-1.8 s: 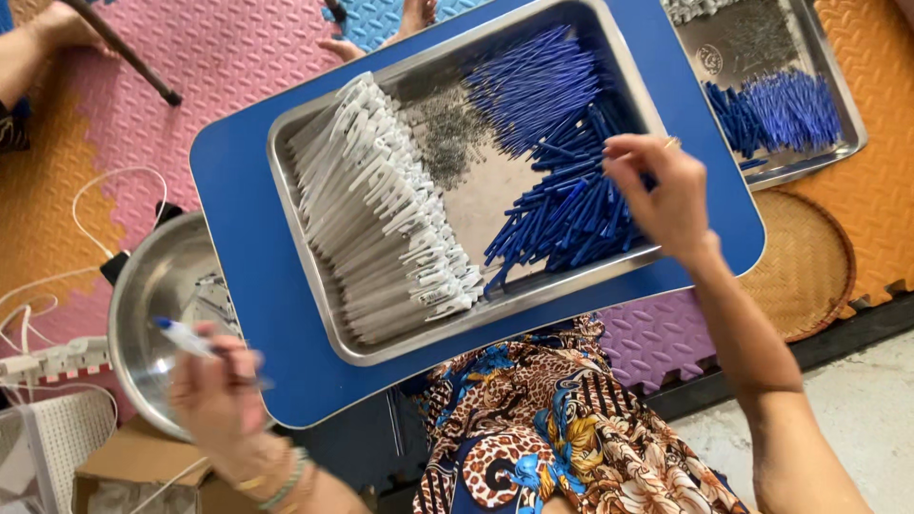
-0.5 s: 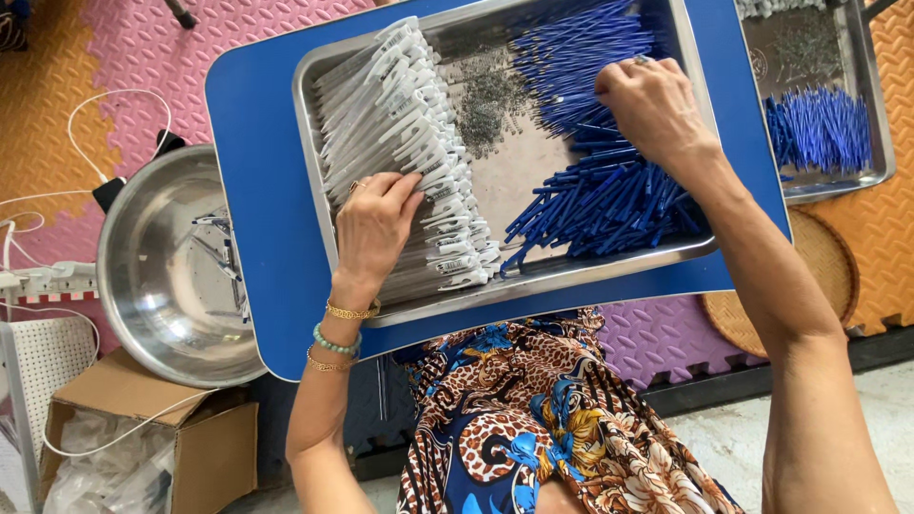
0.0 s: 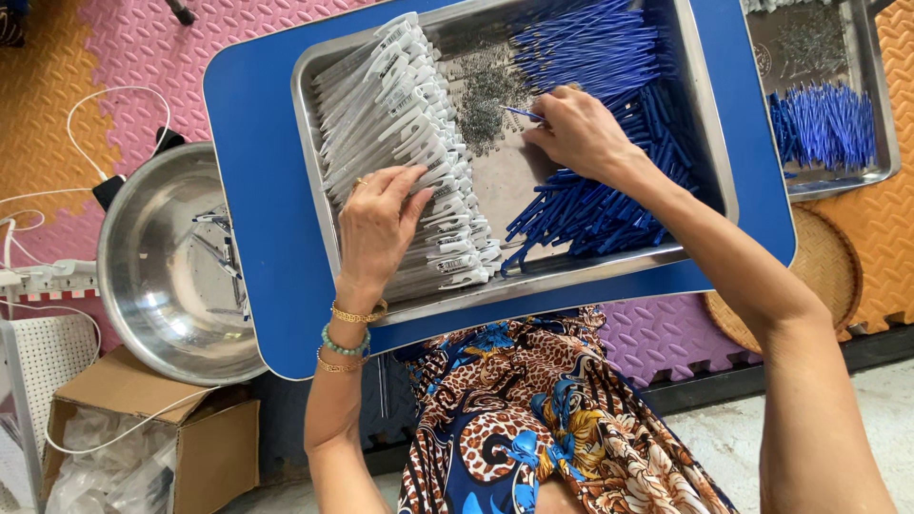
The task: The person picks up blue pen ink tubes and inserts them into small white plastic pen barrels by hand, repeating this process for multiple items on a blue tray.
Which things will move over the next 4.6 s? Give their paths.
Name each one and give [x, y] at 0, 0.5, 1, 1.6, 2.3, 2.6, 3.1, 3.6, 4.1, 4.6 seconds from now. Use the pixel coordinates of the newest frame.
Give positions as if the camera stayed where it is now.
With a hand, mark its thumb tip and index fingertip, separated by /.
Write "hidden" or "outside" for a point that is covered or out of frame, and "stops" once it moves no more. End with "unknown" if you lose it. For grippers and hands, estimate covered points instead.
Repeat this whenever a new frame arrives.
thin blue ink tube: [534, 117] [520, 116] [530, 168] [521, 188] [533, 199] [516, 186] [499, 163] [489, 160] [486, 154] [457, 168]
small metal spring: hidden hidden [502, 164] [493, 180] [503, 192] hidden hidden hidden hidden hidden
left hand: [430, 190]/[420, 167] [451, 202]/[447, 180] [492, 196]/[482, 152] [480, 177]/[478, 159] [499, 194]/[490, 167] [497, 205]/[475, 151] [428, 197]/[420, 174] [431, 195]/[421, 180] [428, 191]/[422, 183] [431, 195]/[423, 172]
right hand: [527, 133]/[542, 123] [521, 121]/[538, 124] [517, 183]/[517, 169] [523, 197]/[512, 184] [530, 204]/[522, 192] [526, 194]/[520, 187] [510, 165]/[505, 159] [501, 160]/[496, 156] [501, 154]/[499, 150] [488, 152]/[491, 159]

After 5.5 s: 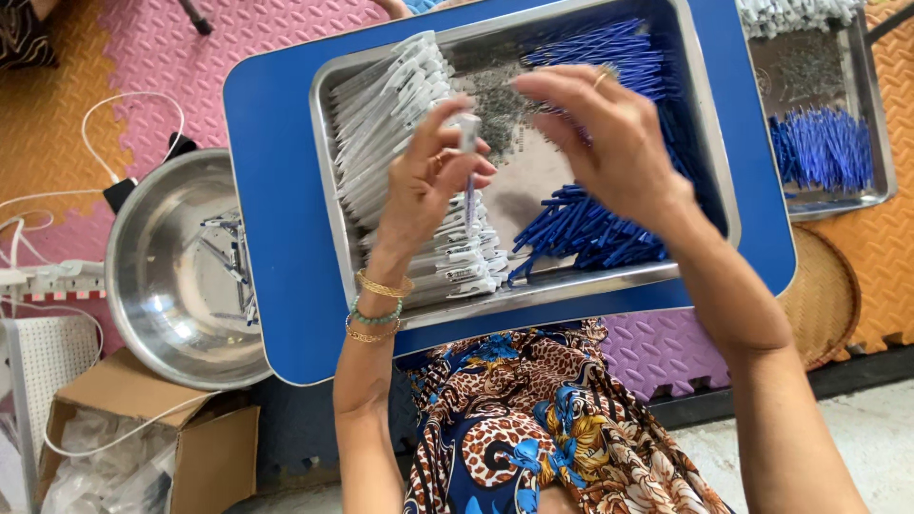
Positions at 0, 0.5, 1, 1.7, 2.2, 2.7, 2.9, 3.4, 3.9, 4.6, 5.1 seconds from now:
white plastic pen barrel: [468, 160] [470, 175] [465, 191] [455, 237] [463, 258] [483, 258] [483, 263] [491, 275] [502, 274] [514, 275] [517, 273]
dark blue pen plunger: hidden hidden [518, 183] [519, 238] [535, 246] [550, 246] [540, 250] [542, 265] [557, 261] [556, 258] hidden
left hand: [475, 153]/[467, 104] [471, 167]/[477, 117] [479, 199]/[482, 172] [496, 241]/[476, 212] [490, 256]/[484, 237] [499, 264]/[501, 242] [500, 268]/[506, 244] [517, 275]/[520, 255] [526, 278]/[529, 253] stops
right hand: [537, 112]/[520, 80] [610, 147]/[608, 142] [534, 193]/[531, 184] [518, 242]/[517, 232] [546, 248]/[526, 239] [580, 240]/[560, 223] [563, 243]/[546, 231] [565, 265]/[556, 241] [572, 256]/[560, 236] [546, 274]/[562, 251] [545, 269]/[562, 251]

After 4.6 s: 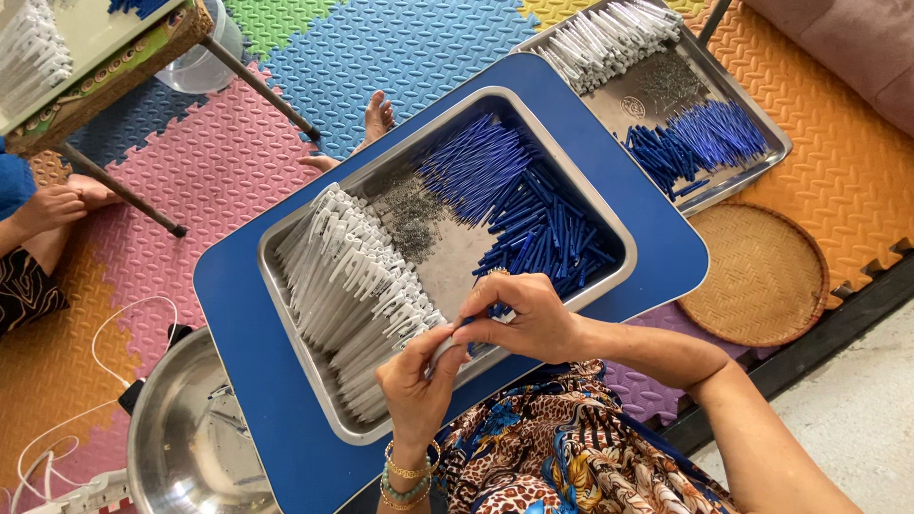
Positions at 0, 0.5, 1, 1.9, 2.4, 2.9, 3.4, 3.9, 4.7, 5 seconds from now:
white plastic pen barrel: [441, 350] [444, 347] [441, 343] [449, 348] [450, 337] [420, 343] [315, 386] [226, 491] hidden hidden
dark blue pen plunger: [464, 324] hidden hidden hidden [461, 314] [422, 324] [298, 417] [222, 473] hidden hidden
left hand: [463, 349]/[451, 327] [459, 349]/[451, 323] [455, 347]/[444, 324] [461, 356]/[458, 330] [465, 345]/[459, 320] [421, 354]/[426, 316] [325, 399]/[337, 384] [232, 481]/[221, 473] [235, 399]/[223, 385] [368, 339]/[366, 321]
right hand: [461, 340]/[468, 317] [458, 337]/[463, 317] [462, 346]/[449, 326] [469, 335]/[466, 324] [464, 317]/[459, 303] [473, 316]/[465, 306] [513, 270]/[509, 271] [517, 222]/[518, 215] [500, 200]/[500, 199] [514, 197]/[499, 193]

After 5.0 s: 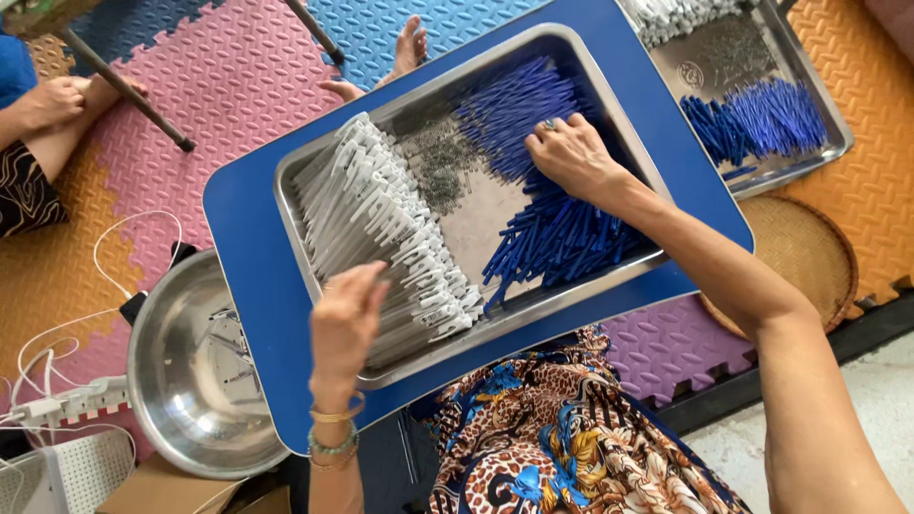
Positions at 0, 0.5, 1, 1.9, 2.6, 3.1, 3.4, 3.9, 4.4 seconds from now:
thin blue ink tube: hidden [465, 152] [460, 166] [453, 178] [496, 128] [471, 153] [465, 157] [457, 184] [455, 192]
small metal spring: hidden hidden hidden hidden hidden [432, 175] [432, 175] [421, 182] [423, 193]
left hand: [384, 286]/[385, 266] [402, 282]/[398, 268] [422, 266]/[423, 251] [438, 257]/[439, 244] [427, 245]/[423, 228] [419, 179]/[419, 168] [426, 186]/[413, 170] [401, 181]/[389, 165] [417, 192]/[404, 170]
right hand: [555, 155]/[539, 149] [488, 172]/[485, 156] [467, 170]/[469, 159] [473, 167]/[468, 167] [476, 130]/[472, 127] [443, 174]/[444, 171] [442, 180]/[443, 170] [469, 192]/[453, 174] [467, 201]/[449, 183]

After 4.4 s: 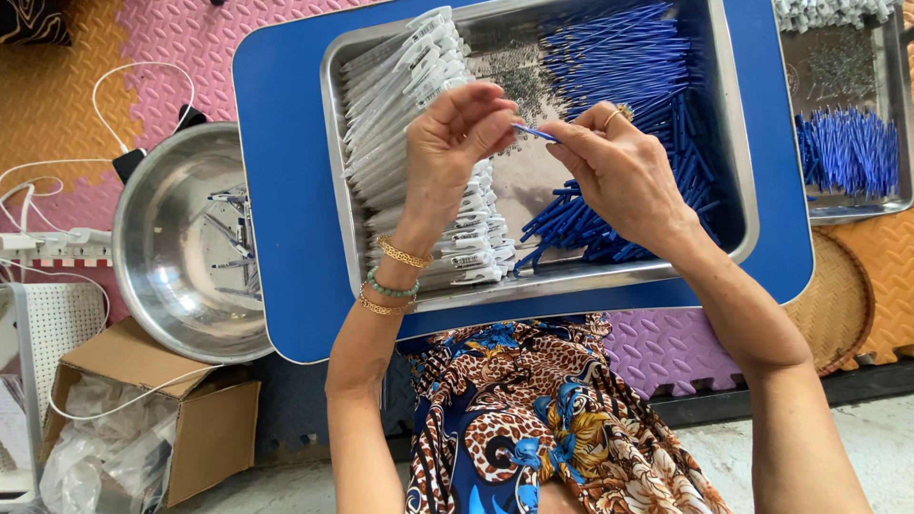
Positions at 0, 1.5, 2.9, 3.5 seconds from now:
white plastic pen barrel: hidden [443, 194] [477, 196] [496, 205]
dark blue pen plunger: hidden hidden [569, 148] [531, 182]
left hand: [509, 123]/[502, 91] [441, 204]/[441, 189] [477, 203]/[488, 174] [492, 218]/[506, 189]
right hand: [554, 149]/[540, 123] [477, 179]/[459, 163] [576, 162]/[547, 132] [544, 181]/[534, 173]

